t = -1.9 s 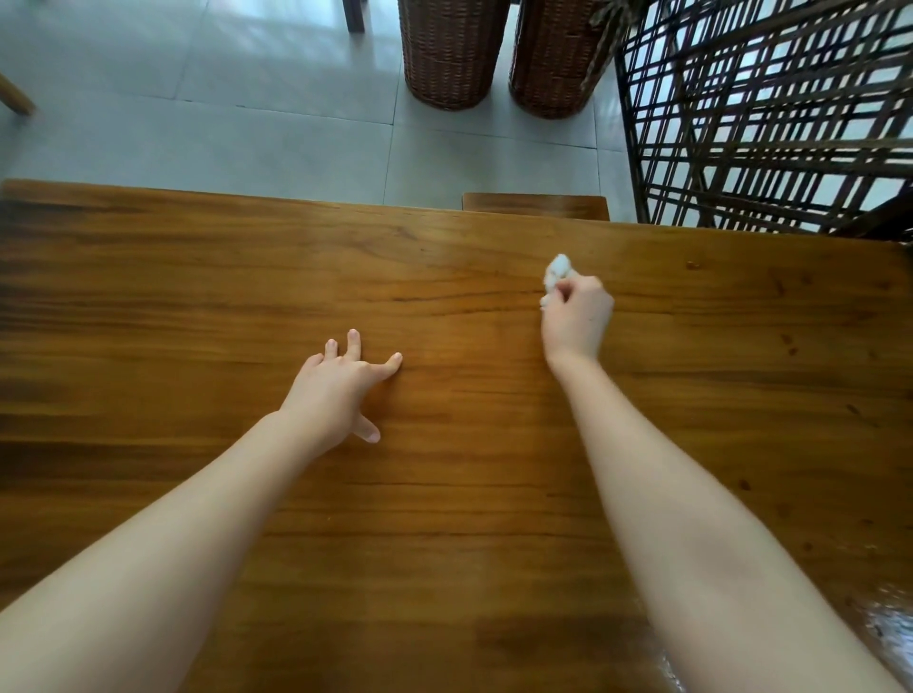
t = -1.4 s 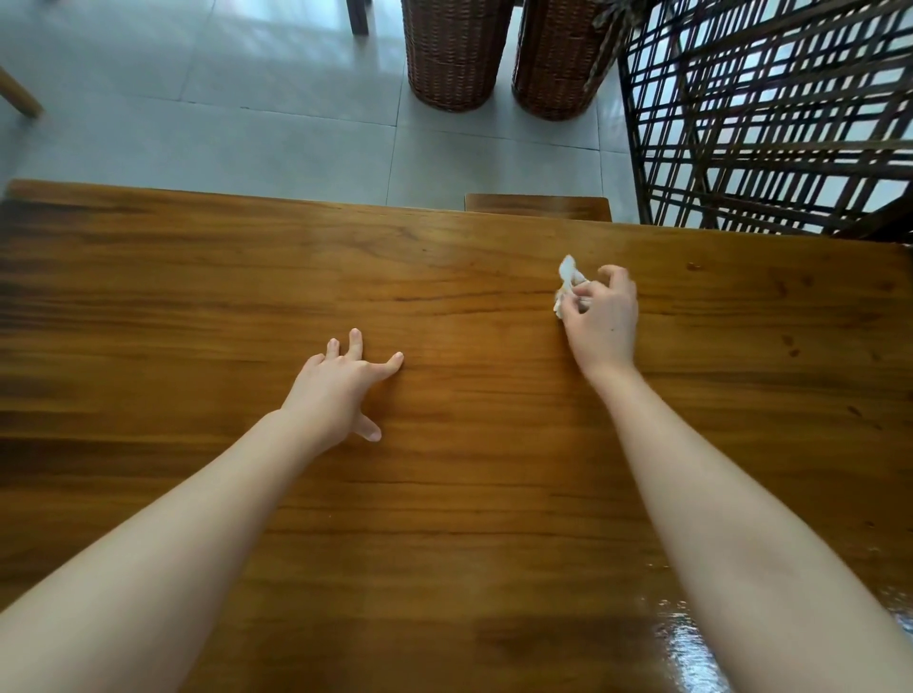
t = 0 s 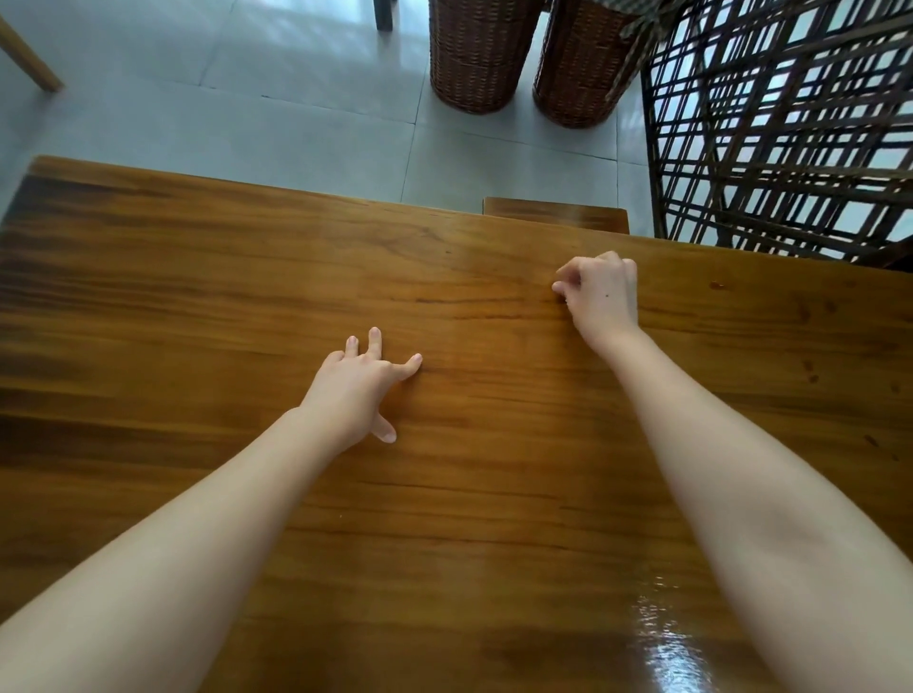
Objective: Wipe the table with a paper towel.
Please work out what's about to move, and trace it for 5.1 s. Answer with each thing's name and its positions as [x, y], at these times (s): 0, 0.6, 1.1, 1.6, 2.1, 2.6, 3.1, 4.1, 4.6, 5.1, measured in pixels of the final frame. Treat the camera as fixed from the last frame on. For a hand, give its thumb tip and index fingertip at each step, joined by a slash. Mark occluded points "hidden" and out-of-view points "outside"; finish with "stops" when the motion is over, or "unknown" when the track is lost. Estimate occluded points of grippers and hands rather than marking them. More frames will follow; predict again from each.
crumpled white paper towel: [584, 308] [581, 300] [394, 310] [453, 278] [577, 354] [476, 460] [576, 524] [748, 688] outside outside
left hand: [389, 434]/[419, 345] [390, 433]/[420, 346] [391, 432]/[416, 351] [391, 432]/[420, 346] [391, 428]/[421, 346] [423, 480]/[458, 406] [450, 561]/[470, 477] [585, 685]/[588, 593] outside/[657, 666] outside
right hand: [561, 275]/[562, 268] [586, 295]/[589, 280] [410, 312]/[400, 310] [463, 265]/[463, 273] [592, 351]/[588, 351] [490, 464]/[483, 467] [593, 525]/[586, 523] [764, 689]/[753, 677] outside outside

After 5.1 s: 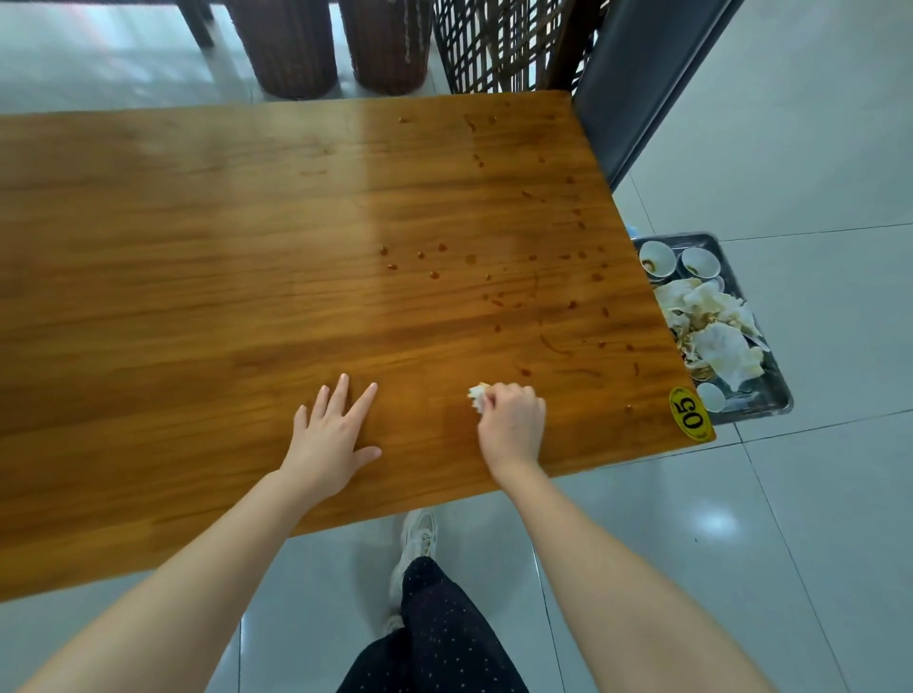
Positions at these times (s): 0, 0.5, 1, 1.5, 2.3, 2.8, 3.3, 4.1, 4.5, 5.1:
crumpled white paper towel: [479, 396] [617, 404] [644, 385] [556, 406] [571, 375] [575, 350] [605, 343] [566, 337] [547, 330] [507, 324]
left hand: [380, 442]/[371, 375] [396, 472]/[378, 403] [449, 462]/[423, 396] [480, 442]/[451, 380] [472, 433]/[437, 377] [475, 402]/[445, 346] [457, 395]/[432, 337] [444, 377]/[428, 320] [425, 360]/[414, 299] [416, 354]/[411, 295]
right hand: [490, 391]/[487, 399] [626, 409]/[620, 414] [656, 388]/[653, 392] [571, 404]/[562, 407] [591, 374]/[581, 378] [591, 352]/[581, 353] [616, 343]/[612, 343] [577, 338]/[573, 339] [555, 330]/[552, 330] [514, 321]/[510, 322]

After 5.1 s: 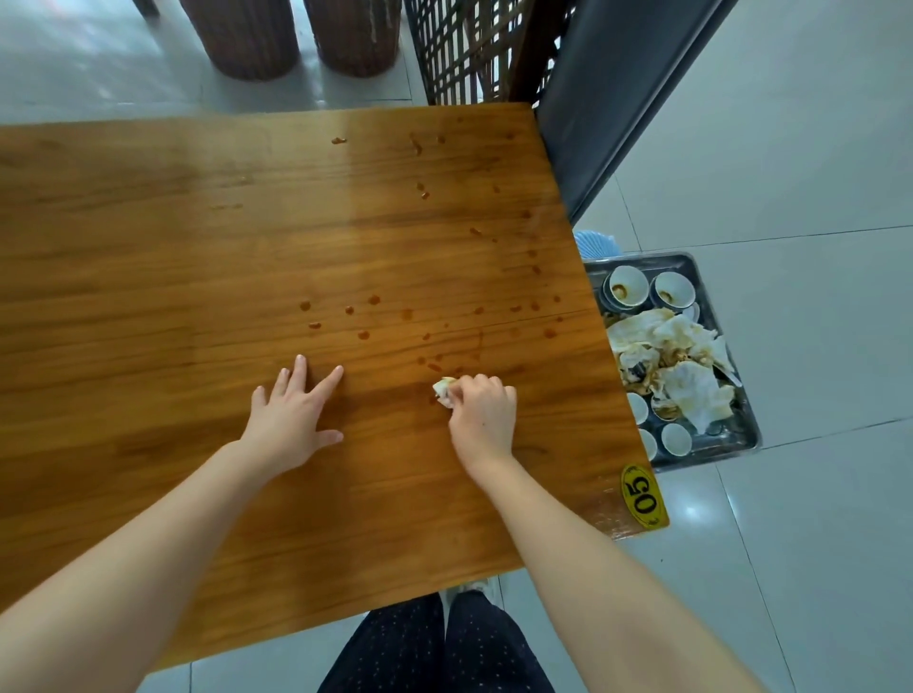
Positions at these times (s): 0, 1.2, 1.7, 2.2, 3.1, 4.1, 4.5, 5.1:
crumpled white paper towel: [445, 391] [471, 356] [514, 329] [407, 349] [412, 296] [302, 342] [315, 297] [306, 321]
left hand: [341, 428]/[336, 358] [337, 430]/[339, 359] [301, 425]/[295, 359] [285, 400]/[268, 337] stops
right hand: [453, 390]/[450, 389] [478, 354]/[480, 353] [523, 327]/[523, 328] [420, 346]/[416, 350] [419, 292]/[418, 292] [310, 333]/[311, 341] [321, 288]/[321, 290] [315, 309]/[311, 308]

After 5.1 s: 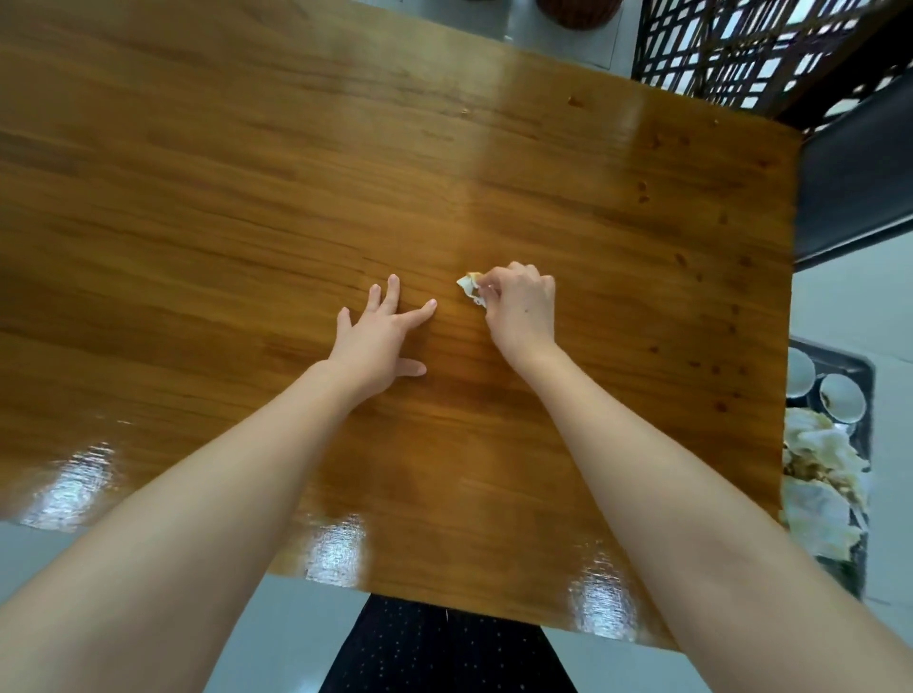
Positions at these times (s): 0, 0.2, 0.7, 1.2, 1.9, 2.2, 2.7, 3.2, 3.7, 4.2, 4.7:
crumpled white paper towel: [472, 287] [511, 348] [625, 414] [796, 522] outside hidden hidden hidden hidden hidden hidden
left hand: [420, 362]/[432, 294] [421, 360]/[431, 291] [497, 393]/[517, 323] [661, 448]/[684, 387] [773, 505]/[783, 437] [744, 509]/[746, 436] [569, 563]/[556, 490] [150, 686]/[131, 608] outside outside outside
right hand: [488, 280]/[481, 275] [525, 345]/[520, 338] [635, 416]/[635, 404] [816, 536]/[805, 527] outside outside [783, 555]/[767, 537] [413, 610]/[396, 567] [86, 539]/[63, 497] outside outside

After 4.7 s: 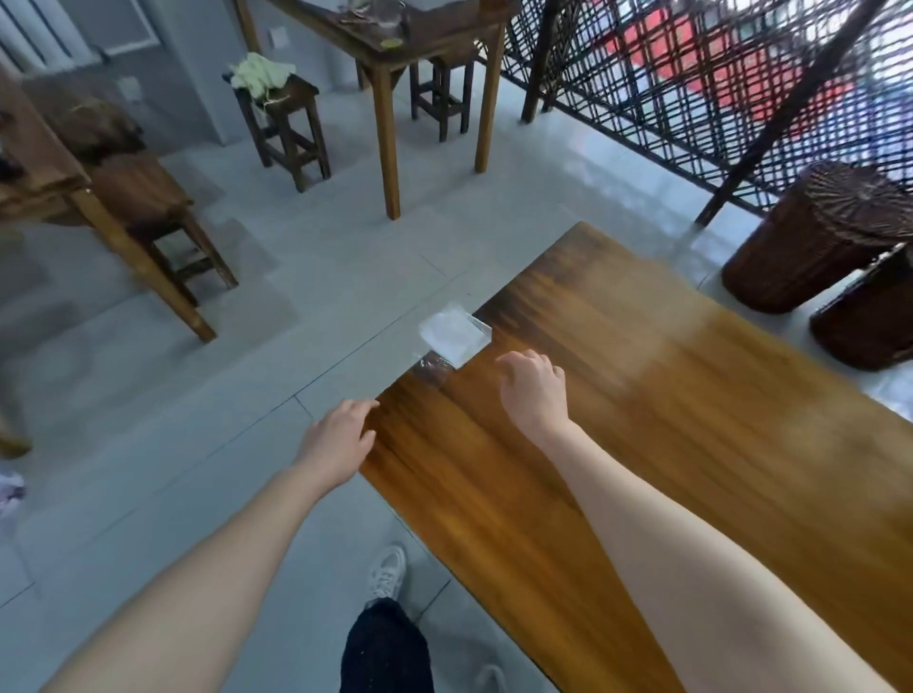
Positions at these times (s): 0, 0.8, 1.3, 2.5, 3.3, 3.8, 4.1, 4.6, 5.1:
clear plastic pack of paper towels: [454, 337] [450, 335] [471, 362] [481, 389] [483, 373] [472, 373] stops
folded white paper towel: hidden hidden hidden [533, 357] [596, 424] [607, 506] [616, 507] [640, 544] outside
left hand: [373, 423]/[375, 396] [352, 346]/[361, 330] [413, 358]/[427, 318] [439, 363]/[443, 373] [465, 403]/[478, 375] [491, 446]/[507, 418] [492, 453]/[510, 426] [523, 482]/[540, 462] [591, 535]/[608, 513]
right hand: [511, 371]/[500, 355] [467, 314]/[463, 319] [494, 343]/[490, 336] [575, 361]/[568, 358] [631, 440]/[624, 440] [654, 510]/[649, 487] [606, 519]/[601, 495] [628, 550]/[621, 543] outside

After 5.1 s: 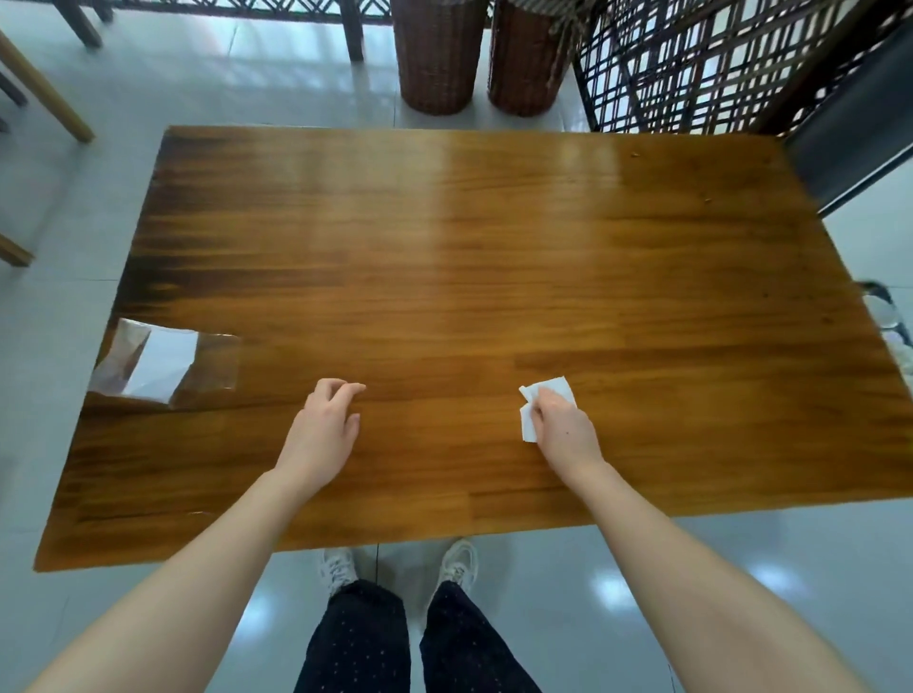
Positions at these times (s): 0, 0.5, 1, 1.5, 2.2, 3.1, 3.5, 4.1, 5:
folded white paper towel: [544, 406] [541, 419] [600, 412] [666, 386] [660, 310] [603, 228] [523, 220] [534, 189] [481, 181]
left hand: [357, 412]/[362, 383] [400, 377]/[407, 351] [477, 369]/[482, 346] [537, 380]/[532, 355] [528, 321]/[522, 301] [477, 248]/[473, 233] [466, 238]/[460, 221] [477, 240]/[468, 206] [474, 252]/[468, 207]
right hand: [542, 406]/[536, 412] [535, 442]/[513, 398] [608, 428]/[587, 395] [674, 406]/[649, 370] [672, 320]/[654, 291] [620, 223]/[607, 224] [531, 223]/[524, 224] [549, 191]/[537, 185] [493, 180]/[482, 175]

